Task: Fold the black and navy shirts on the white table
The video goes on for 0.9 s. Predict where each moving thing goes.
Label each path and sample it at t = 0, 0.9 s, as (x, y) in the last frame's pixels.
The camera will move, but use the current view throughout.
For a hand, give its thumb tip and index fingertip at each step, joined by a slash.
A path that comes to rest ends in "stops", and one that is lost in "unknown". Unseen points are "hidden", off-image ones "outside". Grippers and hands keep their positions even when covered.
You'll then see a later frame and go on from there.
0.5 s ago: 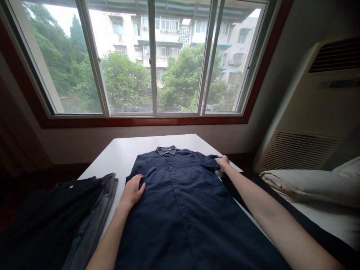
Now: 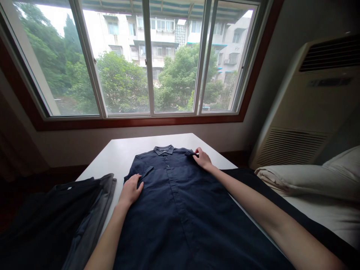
right hand: (194, 155)/(195, 152) (191, 182)/(189, 172)

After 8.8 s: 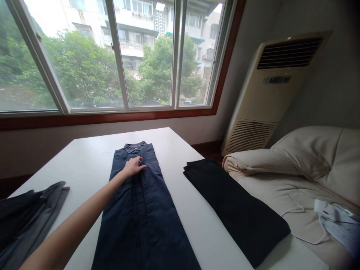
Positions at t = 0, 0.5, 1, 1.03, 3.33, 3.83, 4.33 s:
navy button-up shirt: (142, 206) (141, 220) (137, 243) (138, 245) hidden hidden outside
left hand: (145, 166)/(143, 160) (139, 168)/(143, 167) outside outside unknown

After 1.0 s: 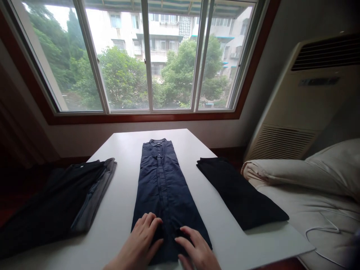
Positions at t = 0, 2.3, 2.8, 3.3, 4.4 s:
navy button-up shirt: (164, 194) hidden hidden (161, 215) (161, 176)

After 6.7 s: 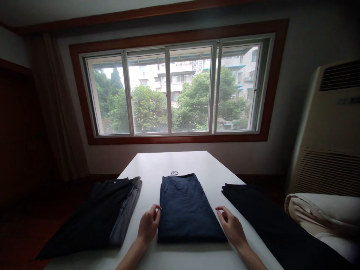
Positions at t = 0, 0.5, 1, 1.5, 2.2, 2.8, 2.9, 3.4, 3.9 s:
navy button-up shirt: (186, 208) (186, 208) (186, 208) (186, 208) (197, 224) (222, 231) (224, 232) (249, 236) (285, 215)
left hand: (159, 210)/(161, 211) (159, 210)/(161, 212) (158, 209)/(159, 205) (155, 205)/(145, 193) (201, 195)/(213, 190) (213, 192)/(222, 193) (216, 194)/(232, 197) (224, 185)/(228, 187) (244, 160)/(245, 162)
right hand: (218, 211)/(216, 212) (217, 212)/(215, 213) (218, 209)/(216, 210) (217, 209)/(222, 203) (234, 241)/(233, 240) (285, 262)/(276, 256) (286, 263)/(272, 250) (314, 263)/(307, 257) (343, 211)/outside

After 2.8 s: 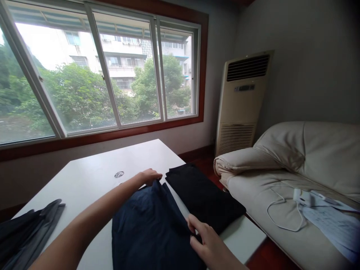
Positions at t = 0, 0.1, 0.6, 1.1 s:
navy button-up shirt: (152, 229) (153, 229) (170, 227) (198, 190)
left hand: (153, 184)/(162, 181) (155, 185)/(169, 182) (159, 175)/(162, 176) (175, 145)/(176, 146)
right hand: (193, 239)/(188, 236) (194, 239)/(186, 231) (209, 231)/(205, 228) (226, 176)/(235, 177)

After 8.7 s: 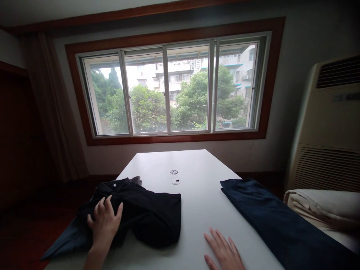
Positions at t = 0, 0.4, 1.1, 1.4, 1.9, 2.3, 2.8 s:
black shirt: (135, 211) (133, 209) (171, 204) (189, 199) (187, 190) (183, 182) (181, 177)
left hand: (118, 204)/(111, 197) (112, 212)/(107, 210) (156, 201)/(154, 196) (173, 196)/(173, 190) (173, 185)/(174, 181) (171, 178)/(171, 175) (170, 173)/(172, 170)
right hand: (207, 256)/(203, 236) (171, 231)/(170, 216) (214, 222)/(211, 213) unknown

